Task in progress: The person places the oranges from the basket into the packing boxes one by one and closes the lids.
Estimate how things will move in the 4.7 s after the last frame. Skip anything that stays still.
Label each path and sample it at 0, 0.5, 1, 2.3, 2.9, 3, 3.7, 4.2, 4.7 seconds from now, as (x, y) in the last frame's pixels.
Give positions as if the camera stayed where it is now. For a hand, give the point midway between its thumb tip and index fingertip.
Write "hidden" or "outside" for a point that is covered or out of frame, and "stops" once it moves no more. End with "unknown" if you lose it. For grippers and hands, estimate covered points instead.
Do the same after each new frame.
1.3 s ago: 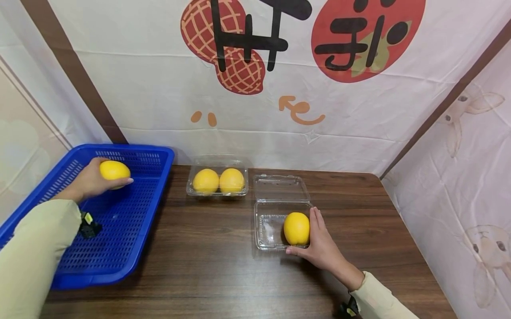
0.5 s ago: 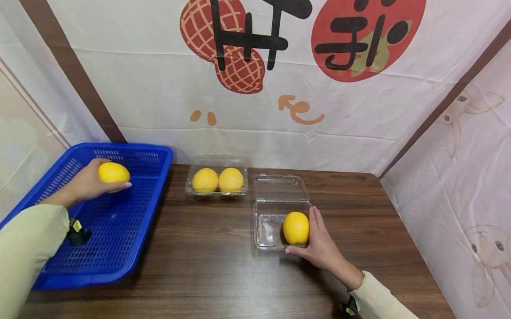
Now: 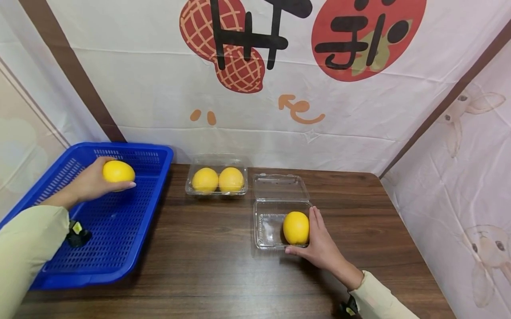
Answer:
orange: (119, 173) (124, 172) (124, 172) (131, 172) (137, 173) (139, 174) (151, 174) (159, 175) (169, 176)
left hand: (113, 170) (121, 170) (121, 170) (130, 171) (136, 172) (138, 173) (150, 173) (158, 174) (168, 175)

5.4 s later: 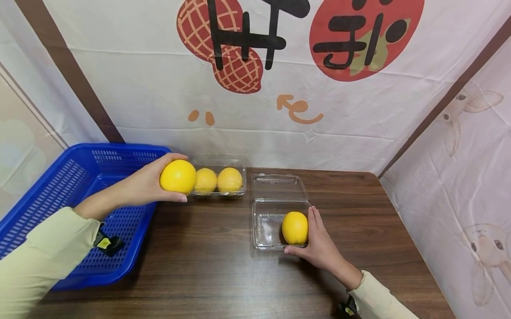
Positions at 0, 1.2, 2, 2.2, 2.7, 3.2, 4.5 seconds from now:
orange: (178, 178) (195, 180) (212, 184) (216, 186) (227, 192) (236, 197) (251, 207)
left hand: (179, 177) (195, 181) (211, 185) (215, 188) (225, 194) (234, 199) (249, 209)

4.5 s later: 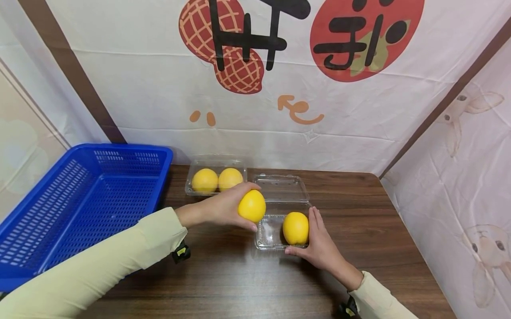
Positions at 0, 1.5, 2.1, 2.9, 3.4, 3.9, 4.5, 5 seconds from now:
orange: (252, 206) (269, 217) (273, 219) (275, 224) (273, 226) stops
left hand: (250, 209) (267, 219) (270, 220) (272, 226) (272, 226) (272, 221) (271, 209) (259, 201)

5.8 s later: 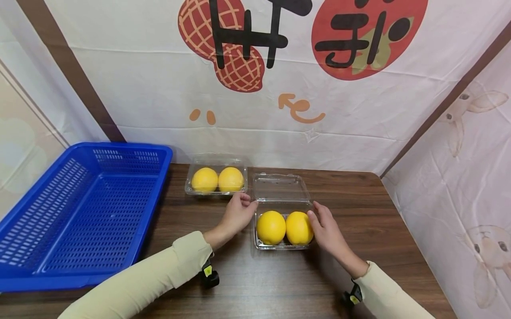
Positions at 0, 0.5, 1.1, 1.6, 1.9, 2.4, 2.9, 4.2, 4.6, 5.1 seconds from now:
left hand: (244, 201) (244, 200) (246, 200) (246, 200) (247, 199) (248, 198) (248, 197) (249, 187) (249, 185) (247, 182)
right hand: (301, 206) (303, 199) (300, 201) (301, 200) (301, 199) (302, 198) (302, 197) (303, 192) (305, 191) (308, 188)

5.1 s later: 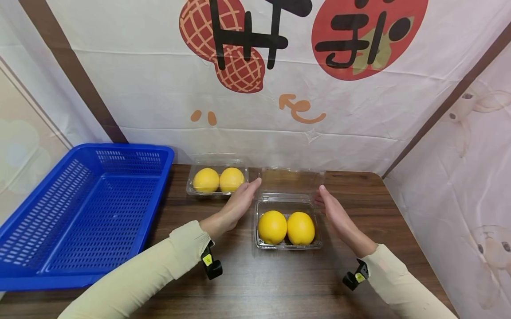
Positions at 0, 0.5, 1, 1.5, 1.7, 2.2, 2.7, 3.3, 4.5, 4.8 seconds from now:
left hand: (248, 183) (248, 181) (249, 184) (251, 194) (252, 198) (251, 204) (250, 210) (251, 217) (251, 235) (252, 238)
right hand: (309, 189) (313, 188) (314, 191) (313, 194) (315, 195) (313, 205) (313, 211) (311, 219) (310, 232) (312, 236)

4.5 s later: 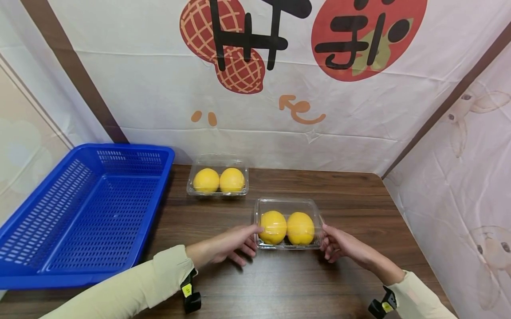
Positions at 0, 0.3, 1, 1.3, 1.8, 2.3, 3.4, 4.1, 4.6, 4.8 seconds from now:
left hand: (251, 235) (251, 238) (251, 244) (251, 245) (251, 246) (251, 247) (252, 245) (252, 245) (251, 240) (251, 235)
right hand: (310, 233) (312, 237) (308, 243) (308, 245) (307, 245) (308, 246) (308, 246) (307, 245) (306, 240) (305, 237)

